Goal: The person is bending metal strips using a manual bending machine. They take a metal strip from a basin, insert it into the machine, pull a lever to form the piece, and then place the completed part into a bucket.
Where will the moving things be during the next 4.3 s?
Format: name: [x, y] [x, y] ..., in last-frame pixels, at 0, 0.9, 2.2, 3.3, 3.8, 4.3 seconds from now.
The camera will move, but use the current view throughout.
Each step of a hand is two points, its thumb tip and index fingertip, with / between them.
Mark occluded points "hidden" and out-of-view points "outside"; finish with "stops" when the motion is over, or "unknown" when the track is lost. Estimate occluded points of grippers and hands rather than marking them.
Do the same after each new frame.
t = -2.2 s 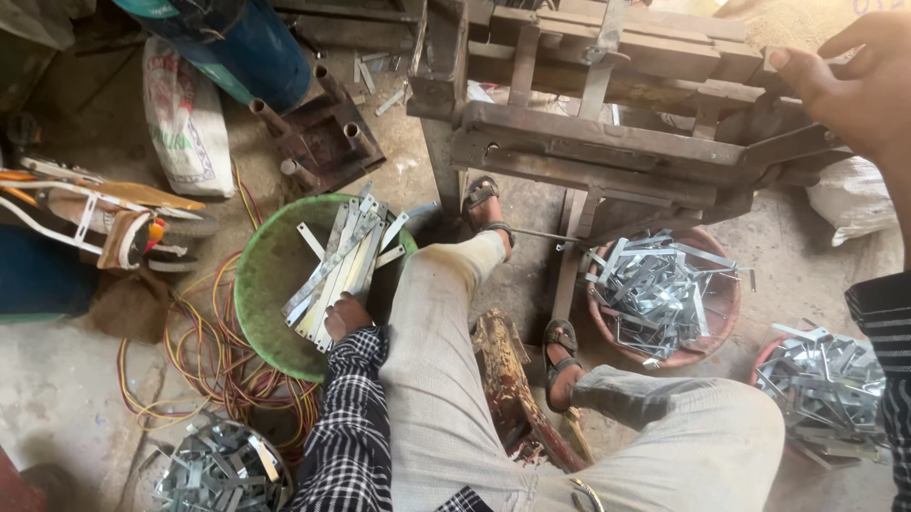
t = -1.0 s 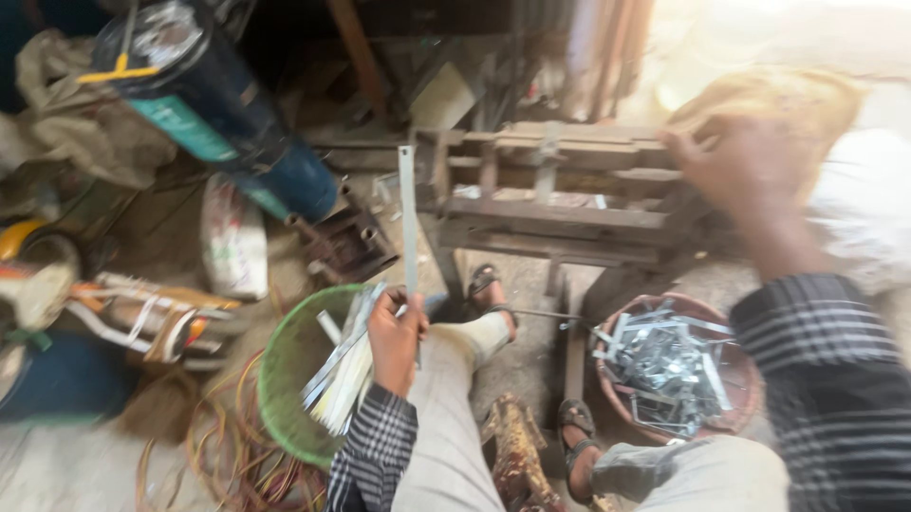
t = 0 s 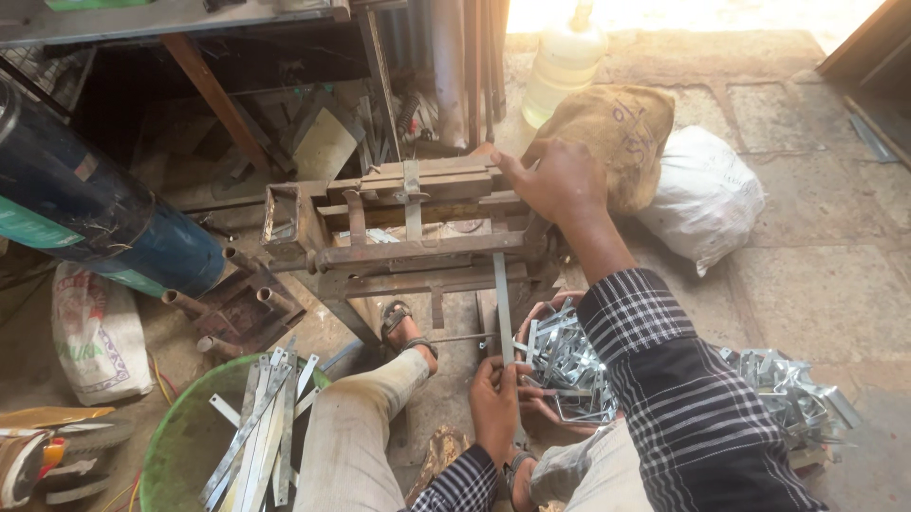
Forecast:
bending machine lever: [538, 228] [545, 233] [530, 220] [533, 224] [541, 261] [546, 251]
flat metal strip: [504, 324] [509, 303] [481, 279] [500, 272] [510, 294] [510, 294]
left hand: [510, 365]/[517, 363] [511, 321]/[518, 321] [507, 307]/[518, 312] [510, 310]/[522, 314] [488, 315]/[499, 314] [479, 315]/[482, 309]
right hand: [495, 156]/[526, 171] [505, 199]/[536, 210] [509, 124]/[547, 168] [512, 128]/[549, 170] [555, 261]/[560, 241] [563, 240]/[561, 245]

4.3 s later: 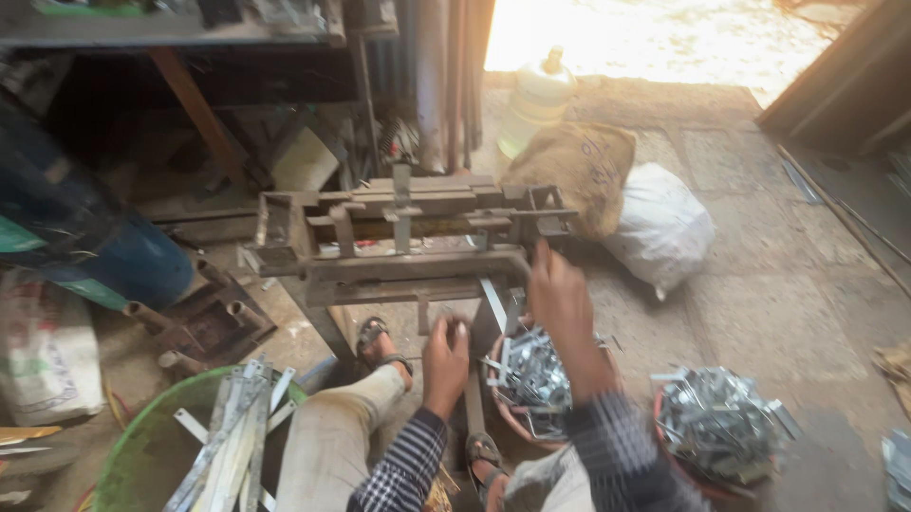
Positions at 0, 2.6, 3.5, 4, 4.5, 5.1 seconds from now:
bending machine lever: [527, 266] [536, 234] stops
flat metal strip: hidden hidden [311, 331] [489, 380] [498, 338] [493, 315]
left hand: [462, 328]/[464, 322] [284, 444]/[270, 443] [330, 372]/[335, 365] [489, 393]/[499, 391] [505, 360]/[514, 357] [497, 334]/[504, 329]
right hand: [542, 255]/[540, 261] [550, 182]/[567, 197] [525, 161]/[555, 183] [511, 154]/[536, 191] stops

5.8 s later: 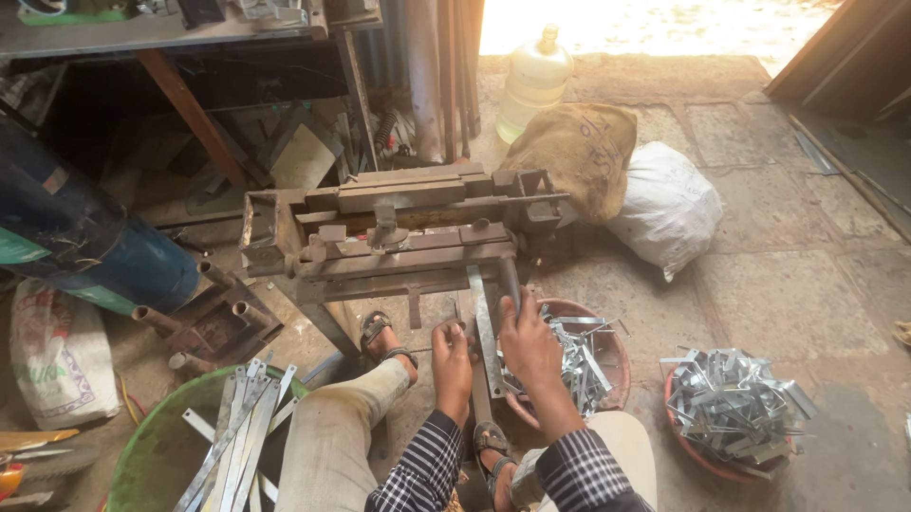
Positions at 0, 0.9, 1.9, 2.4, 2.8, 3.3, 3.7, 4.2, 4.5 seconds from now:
bending machine lever: [510, 280] [507, 226] [509, 227] [516, 239] [514, 280] [527, 250] [509, 233] [515, 226] [518, 224]
flat metal strip: [485, 327] [458, 293] [479, 282] [476, 280] [486, 306] [486, 306] [481, 287] [521, 352] [522, 369]
left hand: [456, 327]/[463, 325] [489, 310]/[486, 296] [483, 313]/[497, 308] [478, 305]/[496, 308] [441, 341]/[461, 340] [457, 312]/[459, 300] [480, 278]/[483, 269] [510, 382]/[515, 372] [526, 383]/[529, 373]
right hand: [505, 295]/[525, 285] [486, 139]/[519, 194] [489, 142]/[524, 182] [493, 179]/[530, 213] [533, 290]/[520, 308] [526, 229]/[542, 254] [506, 145]/[526, 156] [511, 154]/[518, 184] [521, 165]/[515, 184]

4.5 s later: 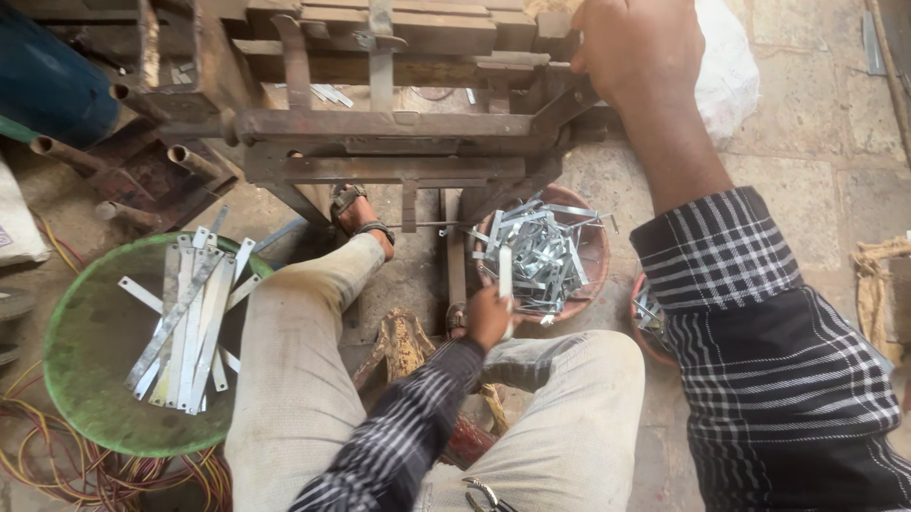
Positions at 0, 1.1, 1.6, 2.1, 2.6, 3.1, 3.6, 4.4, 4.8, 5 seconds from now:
bending machine lever: [569, 107] [572, 123] [572, 123] [572, 123] [572, 123] [572, 123] [554, 138] [559, 130] [558, 146] [554, 163]
flat metal strip: hidden hidden hidden hidden [108, 286] [442, 342] [507, 316] [515, 258] [517, 270] [514, 280]
left hand: [509, 295]/[513, 283] [231, 322]/[198, 327] [227, 332]/[226, 331] [221, 331]/[216, 329] [168, 268]/[171, 265] [436, 279]/[439, 276] [483, 261]/[477, 254] [486, 212]/[479, 212] [469, 219]/[470, 223] [446, 248]/[451, 251]
right hand: outside/[578, 33] [519, 105]/[565, 81] [555, 92]/[597, 57] [555, 88]/[597, 58] [554, 75]/[598, 50] [489, 65]/[556, 45] [474, 78]/[532, 55] [476, 64]/[537, 50] [525, 86]/[578, 72] [543, 147]/[591, 110]

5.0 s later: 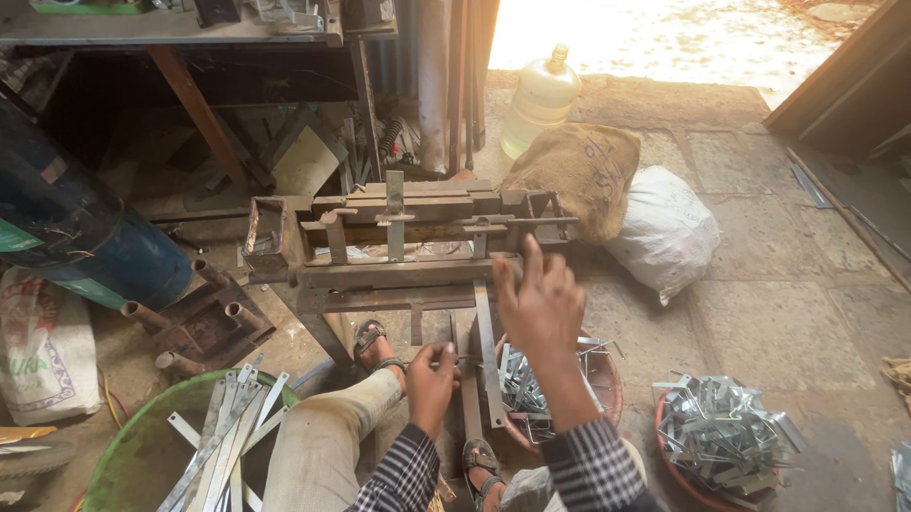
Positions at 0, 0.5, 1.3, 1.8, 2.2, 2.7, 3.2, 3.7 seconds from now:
bending machine lever: [515, 273] [509, 291] [513, 247] [511, 246] [513, 247] [515, 253] [522, 274] [517, 292]
flat metal strip: [488, 344] [488, 344] [454, 310] [483, 346] [479, 313] [480, 297] [485, 322] [485, 322]
left hand: [452, 347]/[456, 351] [448, 331]/[448, 325] [485, 346]/[484, 319] [488, 388]/[503, 384] [484, 345]/[496, 339] [485, 330]/[497, 326] [459, 366]/[464, 363] [457, 368]/[462, 364]
right hand: [501, 262]/[533, 239] [490, 316]/[519, 294] [491, 154]/[519, 197] [488, 157]/[519, 198] [490, 159]/[518, 201] [493, 176]/[521, 209] [535, 277]/[548, 258] [523, 303]/[518, 307]

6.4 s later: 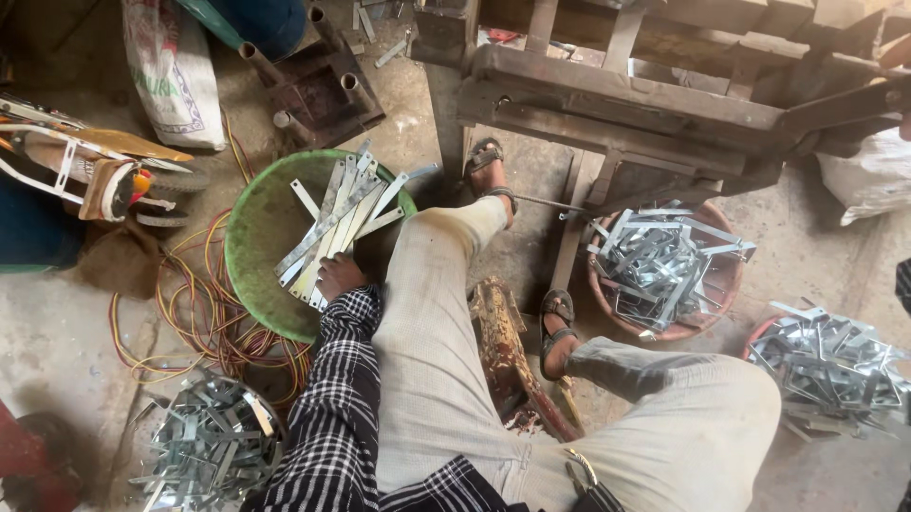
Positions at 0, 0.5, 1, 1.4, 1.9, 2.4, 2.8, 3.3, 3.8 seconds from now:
bending machine lever: [847, 108] [847, 108] [847, 108] [792, 104] [763, 99] [752, 108] [745, 110] [705, 152] [735, 136]
flat metal strip: hidden hidden hidden [328, 194] [681, 320] [693, 261] [710, 222] [719, 246] [719, 246]
left hand: [346, 262]/[337, 262] [335, 258]/[321, 240] [332, 254]/[330, 253] [331, 186]/[330, 190] [639, 307]/[645, 290] [658, 235]/[664, 219] [669, 214]/[674, 201] [628, 207]/[623, 200] [645, 198]/[662, 175]

